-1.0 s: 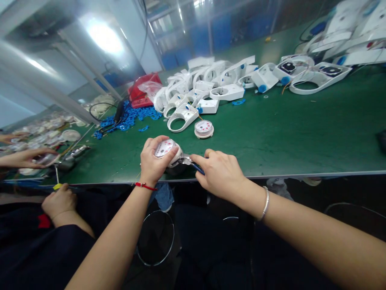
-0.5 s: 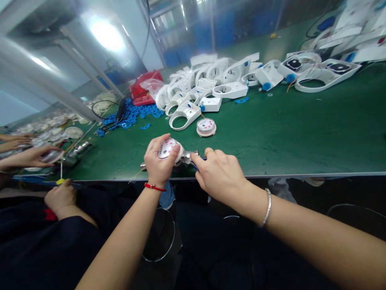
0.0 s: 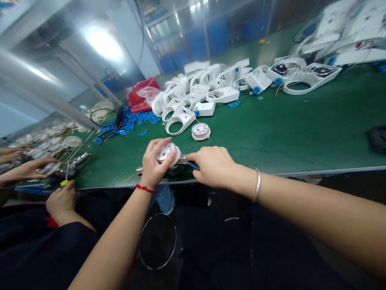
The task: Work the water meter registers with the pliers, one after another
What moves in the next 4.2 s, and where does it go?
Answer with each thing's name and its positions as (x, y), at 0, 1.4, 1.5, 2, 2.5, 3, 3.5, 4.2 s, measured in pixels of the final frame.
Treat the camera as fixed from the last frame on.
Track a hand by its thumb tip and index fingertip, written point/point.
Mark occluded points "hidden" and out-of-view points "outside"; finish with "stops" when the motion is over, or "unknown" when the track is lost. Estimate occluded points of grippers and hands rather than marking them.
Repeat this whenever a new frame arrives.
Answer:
round white water meter register: (168, 154) (158, 155) (157, 156) (162, 152) (156, 155) (157, 155) (157, 155) (157, 146)
metal water meter body with wire: (171, 168) (161, 174) (161, 175) (164, 177) (166, 176) (169, 176) (169, 176) (179, 165)
blue-handled pliers: (189, 163) (181, 169) (181, 170) (182, 165) (178, 162) (182, 164) (180, 165) (192, 152)
left hand: (173, 150)/(172, 140) (164, 156)/(162, 142) (165, 156)/(162, 143) (171, 147)/(164, 144) (166, 160)/(162, 144) (166, 154)/(164, 146) (164, 151)/(161, 145) (169, 148)/(158, 134)
right hand: (196, 169)/(189, 162) (187, 173)/(185, 169) (187, 172)/(184, 169) (186, 171)/(180, 164) (185, 167)/(182, 165) (188, 170)/(185, 165) (185, 171)/(177, 162) (196, 158)/(194, 150)

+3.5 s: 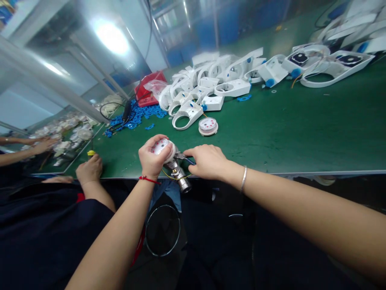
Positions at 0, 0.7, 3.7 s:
round white water meter register: (164, 149) (164, 140) hidden
metal water meter body with wire: (176, 170) (185, 159) hidden
blue-handled pliers: (187, 160) (199, 147) hidden
left hand: (171, 144)/(168, 139) (176, 142)/(165, 128) (69, 159)/(59, 154)
right hand: (191, 166)/(183, 156) (203, 153)/(201, 145) (46, 123)/(52, 125)

